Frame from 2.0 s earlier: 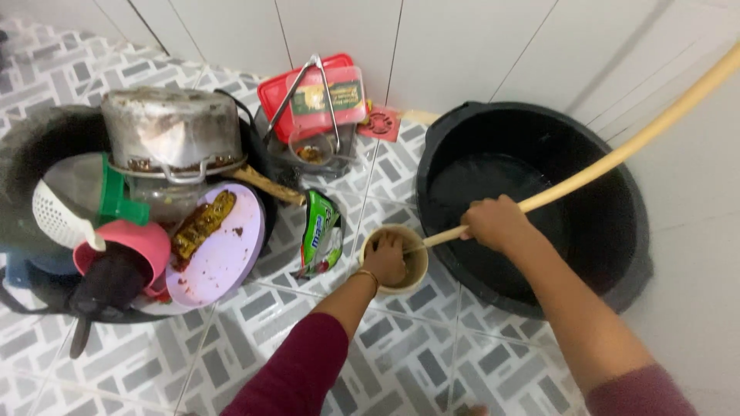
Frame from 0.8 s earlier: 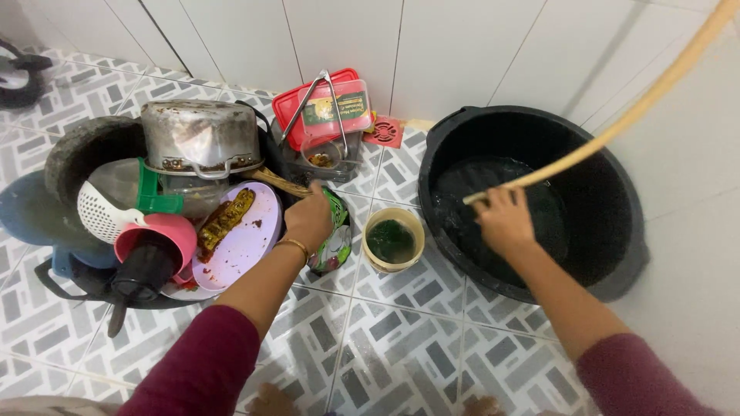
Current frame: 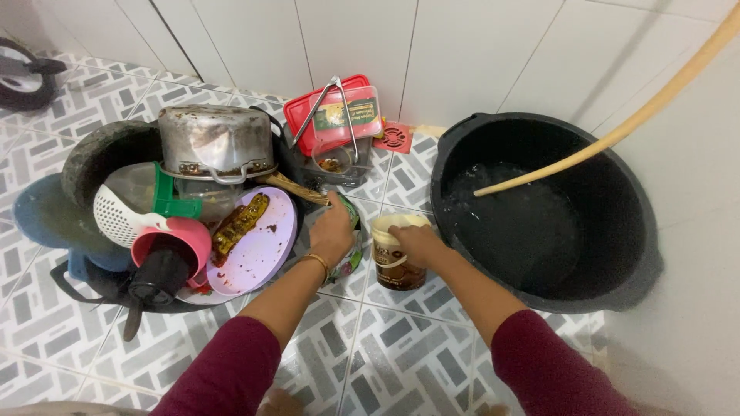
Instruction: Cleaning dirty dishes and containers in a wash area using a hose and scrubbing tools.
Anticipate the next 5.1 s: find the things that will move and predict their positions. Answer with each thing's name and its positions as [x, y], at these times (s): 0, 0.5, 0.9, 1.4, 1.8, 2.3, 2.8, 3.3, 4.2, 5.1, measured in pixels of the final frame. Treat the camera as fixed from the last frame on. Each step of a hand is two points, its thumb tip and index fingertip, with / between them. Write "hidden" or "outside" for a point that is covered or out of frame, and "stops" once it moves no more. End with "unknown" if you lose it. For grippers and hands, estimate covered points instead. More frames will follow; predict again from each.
small beige plastic tub: [399, 253] [404, 261] [408, 261] [413, 234] [417, 241] [413, 221] stops
green dish soap pouch: [348, 239] [351, 238] [353, 237] [355, 231] [355, 214] [449, 137] [463, 152] [439, 148] [430, 154] [427, 156]
left hand: [348, 232]/[333, 201] [346, 231]/[334, 200] [347, 234]/[333, 206] [348, 220]/[345, 213] [353, 203]/[343, 187] [430, 144]/[411, 139] [404, 190]/[405, 183] [398, 200]/[397, 197] [394, 201]/[394, 199] [391, 197]/[391, 196]
right hand: [407, 249]/[391, 230] [411, 247]/[396, 228] [411, 246]/[395, 225] [417, 254]/[408, 242] [388, 260]/[405, 216] [508, 192]/[458, 179] [522, 154]/[540, 146] [492, 140]/[511, 131] [482, 146]/[501, 134] [485, 149]/[500, 139]

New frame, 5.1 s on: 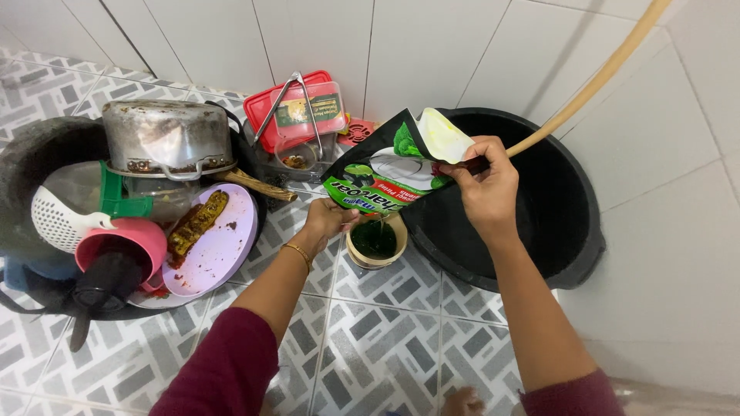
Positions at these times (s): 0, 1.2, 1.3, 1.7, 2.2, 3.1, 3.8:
green dish soap pouch: [394, 169] [399, 169] [400, 168] [413, 189] [433, 208] [391, 207] [409, 287]
left hand: [358, 211]/[358, 210] [356, 209]/[357, 207] [355, 208]/[355, 206] [348, 207]/[351, 200] [379, 171]/[372, 168] [383, 164]/[391, 162] [362, 186]/[350, 196]
right hand: [449, 168]/[464, 159] [457, 172]/[476, 166] [458, 172]/[480, 168] [466, 208]/[477, 194] [477, 271]/[476, 256] [395, 195]/[403, 189] [430, 276]/[424, 269]

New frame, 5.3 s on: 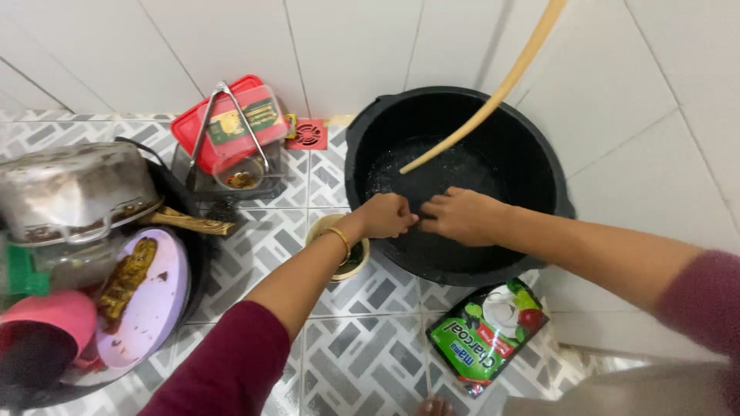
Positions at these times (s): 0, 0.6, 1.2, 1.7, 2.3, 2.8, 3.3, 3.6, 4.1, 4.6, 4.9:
small beige plastic tub: [341, 252] [341, 252] [341, 252] [341, 252] [341, 252] [341, 252] [351, 266] [340, 252] [304, 253] [295, 235] [293, 233]
green dish soap pouch: [488, 335] [488, 335] [488, 335] [488, 335] [584, 329] [585, 326] [585, 326] hidden hidden hidden hidden
green scouring pad: [350, 258] [350, 258] [350, 258] [350, 258] [350, 258] [350, 258] [350, 258] [350, 258] [340, 278] [336, 264] [325, 264]
left hand: [416, 217]/[403, 225] [478, 296]/[463, 299] [456, 289]/[446, 289] [444, 287]/[432, 290] [439, 273]/[430, 270] [409, 269]/[401, 267] [341, 272]/[342, 274] [318, 274]/[324, 273] [305, 263]/[308, 261] [316, 250]/[317, 240] [320, 243]/[323, 233]
right hand: [446, 231]/[430, 225] [486, 375]/[478, 371] [463, 365]/[458, 366] [474, 354]/[469, 355] [621, 327]/[617, 322] [625, 287]/[634, 269] [519, 247]/[517, 221] [366, 257]/[359, 255] [345, 275]/[344, 263] [328, 243]/[328, 245] [328, 247]/[330, 249]

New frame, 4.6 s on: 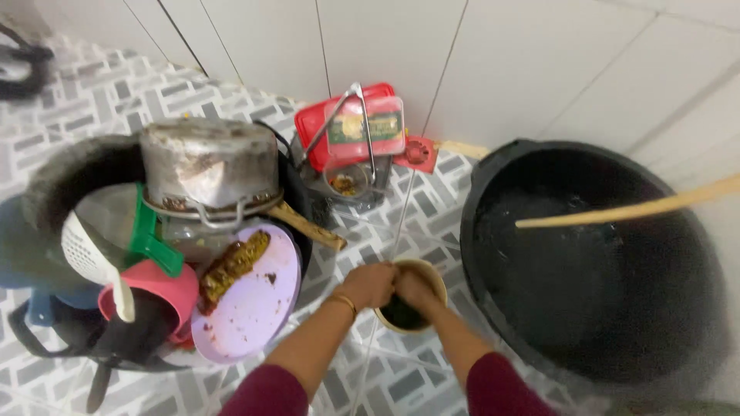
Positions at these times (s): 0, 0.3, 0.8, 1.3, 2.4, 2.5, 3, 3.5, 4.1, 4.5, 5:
yellow water hose: [630, 211] [630, 211] [630, 211] [630, 211] [630, 211] [630, 211] [703, 179] [679, 218] [712, 222] [705, 220] [700, 224]
small beige plastic tub: [410, 296] [402, 296] outside stops
green scouring pad: [402, 310] [395, 310] [392, 301] [386, 398] stops
lavender plastic plate: [247, 294] [247, 294] [247, 294] [247, 294] [390, 185] [405, 180] [369, 203] [364, 210] [373, 218] [355, 203] [349, 199]
long brown food scrap: [234, 268] [234, 268] [234, 268] [234, 268] [379, 166] [399, 159] [372, 186] [368, 201] [392, 219] [376, 208] [391, 223]
left hand: [390, 290]/[391, 276] [395, 283]/[397, 270] [368, 255]/[371, 251] [365, 277]/[369, 276] [336, 226]/[370, 227] [320, 213]/[362, 212] [341, 215]/[342, 194] [346, 221]/[333, 202] [354, 219]/[344, 200] [341, 212]/[329, 195] [337, 207]/[320, 187]
right hand: [390, 275]/[386, 274] [391, 280]/[388, 281] [399, 280]/[402, 276] [338, 253]/[347, 257] [453, 191]/[460, 168] [460, 192]/[472, 171] [541, 226]/[542, 207] [501, 236]/[509, 232] [442, 221]/[454, 222] [436, 205]/[448, 200] [440, 203]/[450, 181]

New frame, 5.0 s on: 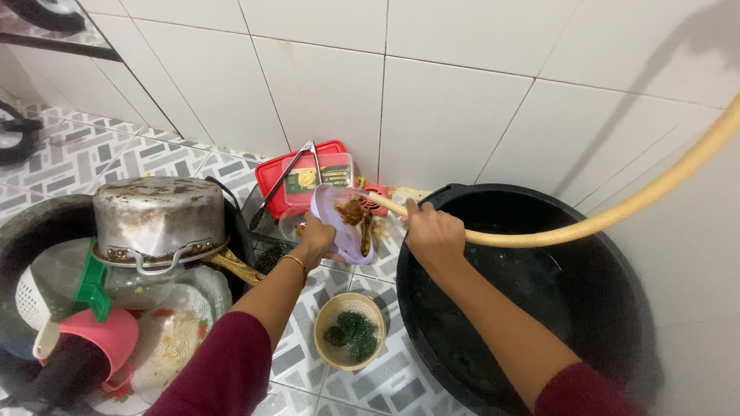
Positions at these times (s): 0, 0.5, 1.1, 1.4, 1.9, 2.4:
yellow water hose: [595, 224] [594, 220] [594, 214] [587, 208] [586, 216] [591, 203]
lavender plastic plate: [343, 224] [335, 215] [334, 203] [337, 205] [326, 224] [323, 233]
long brown food scrap: [362, 226] [377, 238] stops
left hand: [333, 230]/[321, 216] [328, 227]/[316, 208] [321, 228]/[314, 200] [323, 226]/[316, 203] [317, 233]/[302, 223] [311, 237]/[296, 225]
right hand: [404, 218]/[411, 201] [400, 228]/[402, 210] [391, 239]/[392, 234] [389, 247]/[379, 236] [402, 228]/[400, 213] [418, 264]/[411, 256]

